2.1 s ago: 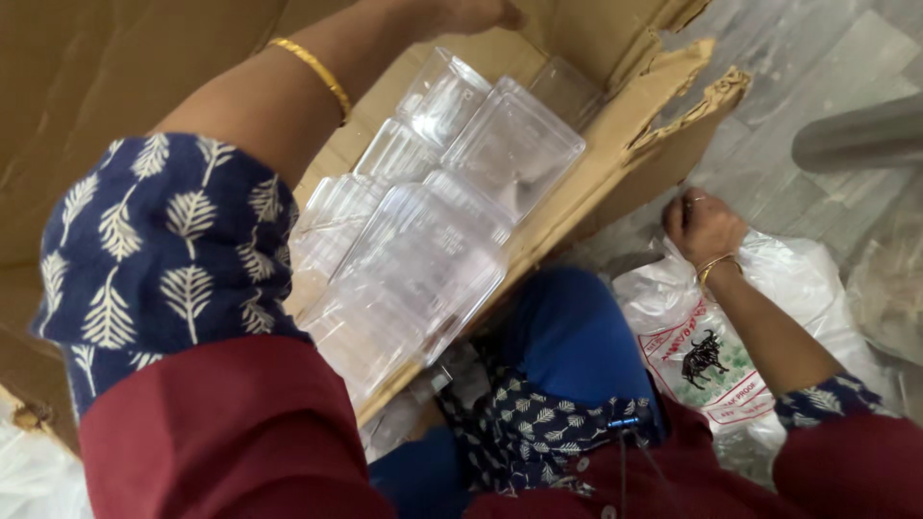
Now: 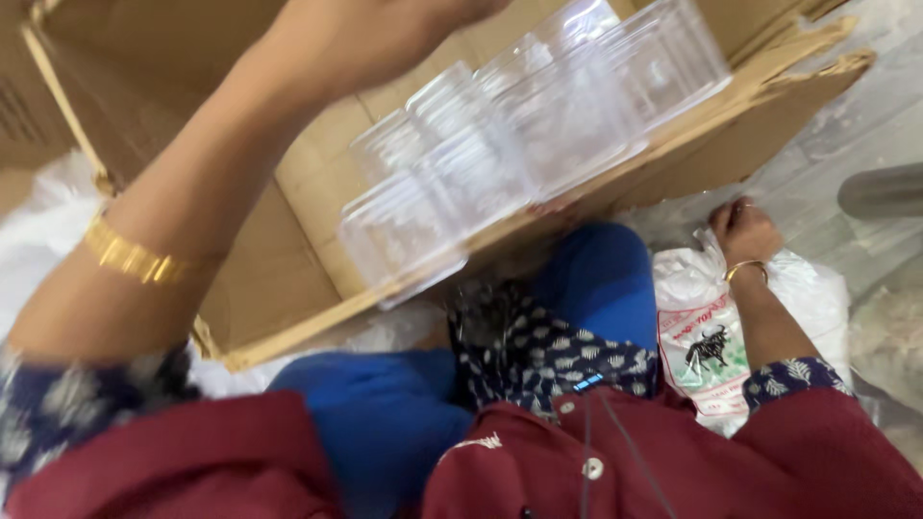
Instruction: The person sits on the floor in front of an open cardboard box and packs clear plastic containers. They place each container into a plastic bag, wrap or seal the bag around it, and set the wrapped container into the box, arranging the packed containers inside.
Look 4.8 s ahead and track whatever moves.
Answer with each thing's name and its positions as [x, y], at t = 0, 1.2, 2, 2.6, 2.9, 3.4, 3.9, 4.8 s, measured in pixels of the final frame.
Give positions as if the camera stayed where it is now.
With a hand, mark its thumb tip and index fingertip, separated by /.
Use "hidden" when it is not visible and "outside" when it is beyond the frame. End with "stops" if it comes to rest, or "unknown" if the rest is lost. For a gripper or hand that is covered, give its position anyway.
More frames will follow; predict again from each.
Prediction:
clear plastic container: hidden [433, 368] [433, 368] [433, 368] [433, 368] [433, 368] [453, 361] outside
thin clear plastic bag: hidden [574, 278] [533, 373] [600, 340] [617, 338] [587, 267] [578, 271] outside
right hand: [721, 191]/[733, 199] [498, 314]/[499, 300] [493, 312]/[499, 305] [606, 275]/[633, 263] [566, 247]/[570, 237] [504, 251]/[499, 235] [489, 295]/[480, 252] [559, 501]/[522, 383]

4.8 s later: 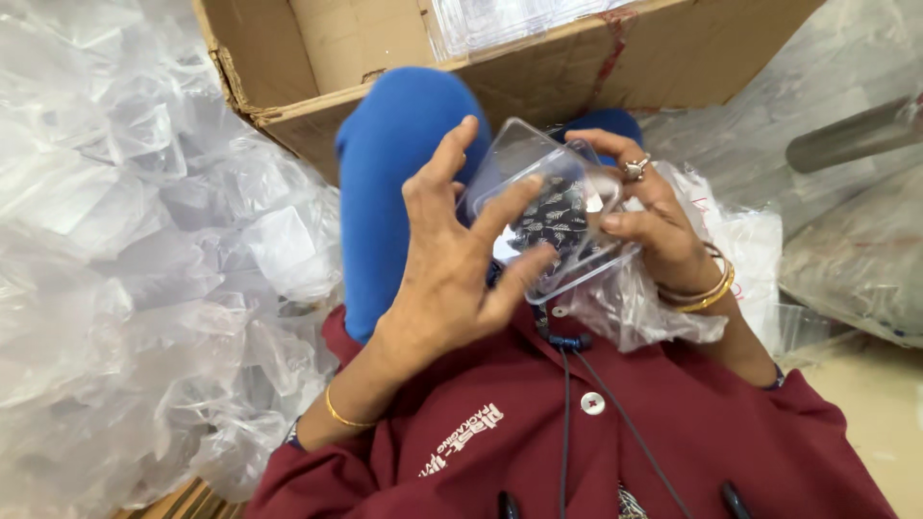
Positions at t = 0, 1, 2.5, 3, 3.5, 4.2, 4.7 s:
clear plastic container: [548, 211] [516, 232] [549, 87] outside stops
thin clear plastic bag: [635, 303] [629, 329] [656, 303] [641, 282] [641, 246] [584, 193] [605, 194]
left hand: [544, 253]/[524, 175] [535, 290]/[520, 198] [552, 159]/[586, 63] unknown
right hand: [605, 226]/[580, 138] [549, 289]/[559, 140] [620, 138]/[610, 157] [645, 132]/[633, 154] [747, 100]/[725, 116] [620, 144]/[628, 128] [634, 187]/[642, 117]

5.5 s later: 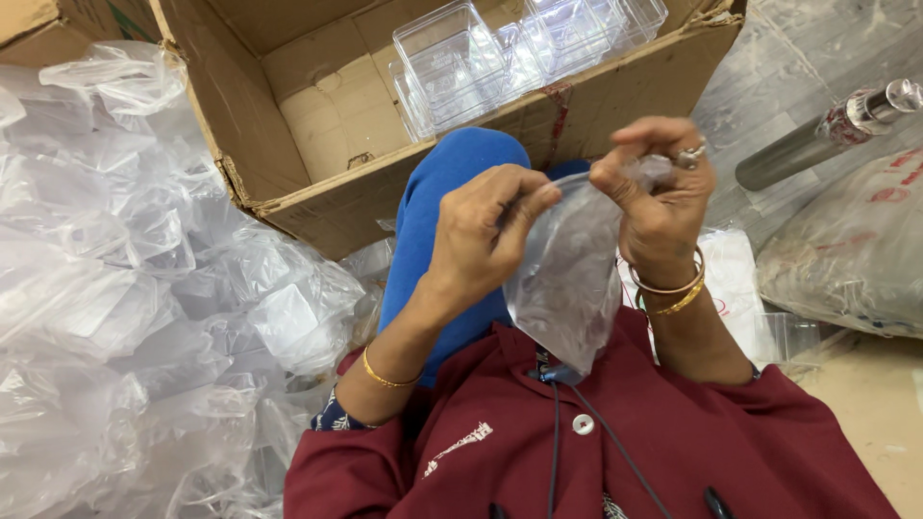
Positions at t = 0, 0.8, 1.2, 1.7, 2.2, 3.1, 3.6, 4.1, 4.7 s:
clear plastic container: [451, 61] [451, 61] [451, 61] [451, 61] [534, 168] [238, 264] hidden hidden hidden
thin clear plastic bag: [646, 173] [630, 170] [595, 189] [664, 147] [672, 170] [568, 213] [543, 212] [562, 241] [576, 217]
thin clear plastic bag: [565, 267] [552, 264] [552, 269] [515, 187] [567, 155] [250, 235] hidden hidden hidden
left hand: [556, 192]/[547, 189] [523, 173]/[515, 180] [493, 179]/[511, 192] [430, 117]/[416, 98] [470, 138]/[472, 138] [176, 249]/[179, 237] [205, 231]/[183, 219] [477, 159]/[484, 171] [497, 149]/[490, 156]
right hand: [589, 171]/[622, 158] [594, 160]/[621, 155] [589, 154]/[582, 175] [547, 67]/[558, 77] [598, 87]/[590, 102] [601, 120]/[584, 124] [569, 133]/[577, 102] [586, 118]/[600, 122] [584, 112]/[594, 105]

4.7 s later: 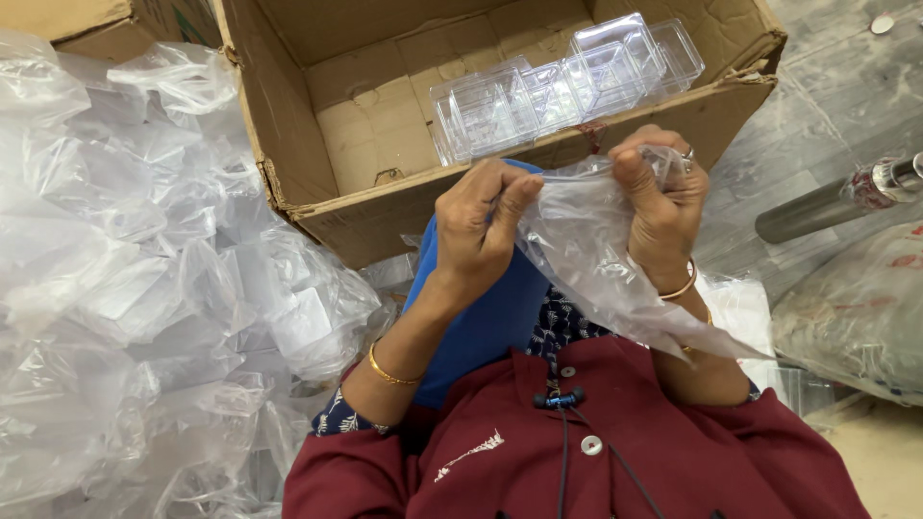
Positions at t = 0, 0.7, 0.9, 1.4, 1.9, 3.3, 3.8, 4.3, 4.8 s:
clear plastic container: [483, 112] [483, 112] [483, 112] [483, 112] [483, 112] [526, 340] [244, 253] hidden hidden
thin clear plastic bag: [606, 252] [607, 245] [610, 247] [604, 246] [625, 211] [601, 213] [603, 218] [636, 265] [656, 282]
thin clear plastic bag: hidden hidden hidden hidden [532, 184] [525, 312] [241, 256] hidden hidden
left hand: [536, 180]/[528, 186] [529, 182]/[519, 186] [529, 186]/[526, 178] [532, 187]/[523, 196] [470, 161]/[470, 155] [486, 244]/[511, 248] [231, 273]/[227, 279] [589, 257]/[556, 199] [606, 261]/[603, 246]
right hand: [622, 153]/[631, 147] [628, 158]/[650, 154] [628, 158]/[672, 161] [656, 148]/[647, 164] [598, 141]/[595, 135] [589, 198]/[605, 197] [611, 195]/[620, 156] [579, 205]/[609, 184] [635, 183]/[621, 207]

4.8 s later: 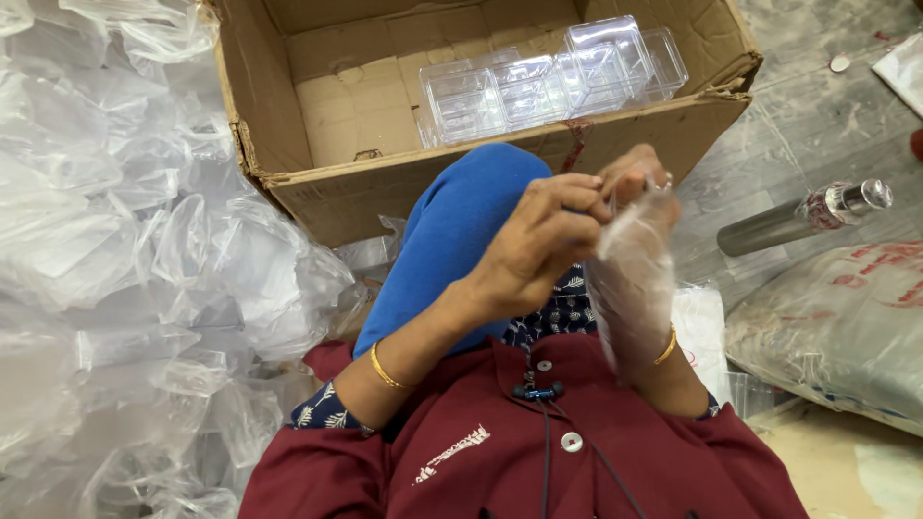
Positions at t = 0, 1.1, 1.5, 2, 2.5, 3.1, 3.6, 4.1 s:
clear plastic container: [463, 104] [463, 104] [460, 105] [508, 195] [469, 285] [289, 381] [37, 265] hidden
thin clear plastic bag: [635, 274] [464, 88] [456, 91] [555, 193] [518, 260] [388, 246] [45, 259] hidden
left hand: [588, 251]/[587, 235] [444, 121]/[424, 92] [452, 121]/[436, 105] [447, 146]/[446, 133] [453, 205]/[460, 196] [344, 218]/[344, 190] [36, 296]/[34, 299] [165, 307]/[144, 294]
right hand: [622, 176]/[605, 200] [523, 113]/[526, 104] [516, 121]/[519, 122] [577, 139]/[587, 127] [554, 198]/[549, 202] [592, 157]/[603, 156] [659, 167]/[653, 167] [674, 202]/[671, 199]

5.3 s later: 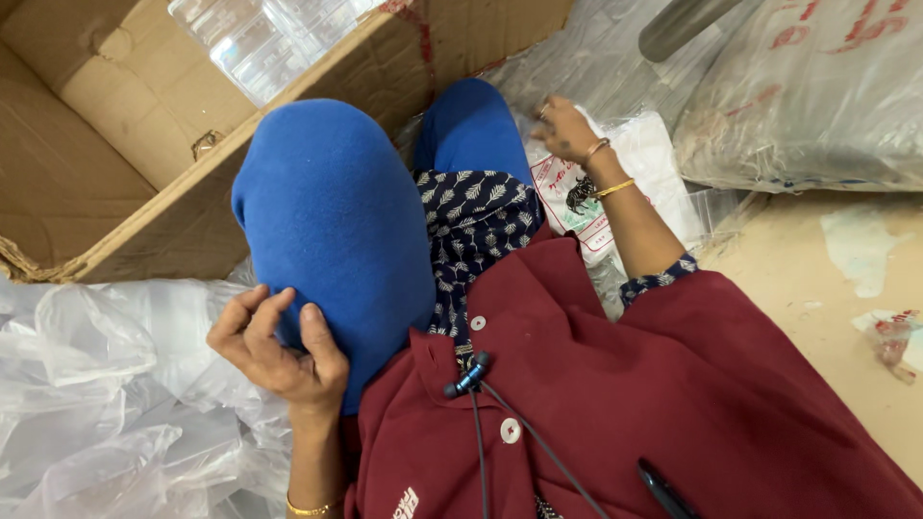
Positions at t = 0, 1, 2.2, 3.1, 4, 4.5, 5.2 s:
flat stack of translucent plastic bags: [649, 166] [563, 14] [562, 103] [520, 166] [518, 135] [520, 134] [525, 125]
left hand: [308, 304]/[286, 294] [405, 157]/[411, 130] [578, 152]/[531, 157] [503, 86]/[479, 97] [494, 70]/[473, 71] [504, 76]/[490, 77] [537, 113]/[517, 90]
right hand: [528, 130]/[530, 109] outside [563, 103]/[534, 119] [547, 74]/[533, 78] [531, 50]/[549, 44] [559, 26]/[567, 33] [575, 18]/[564, 43]

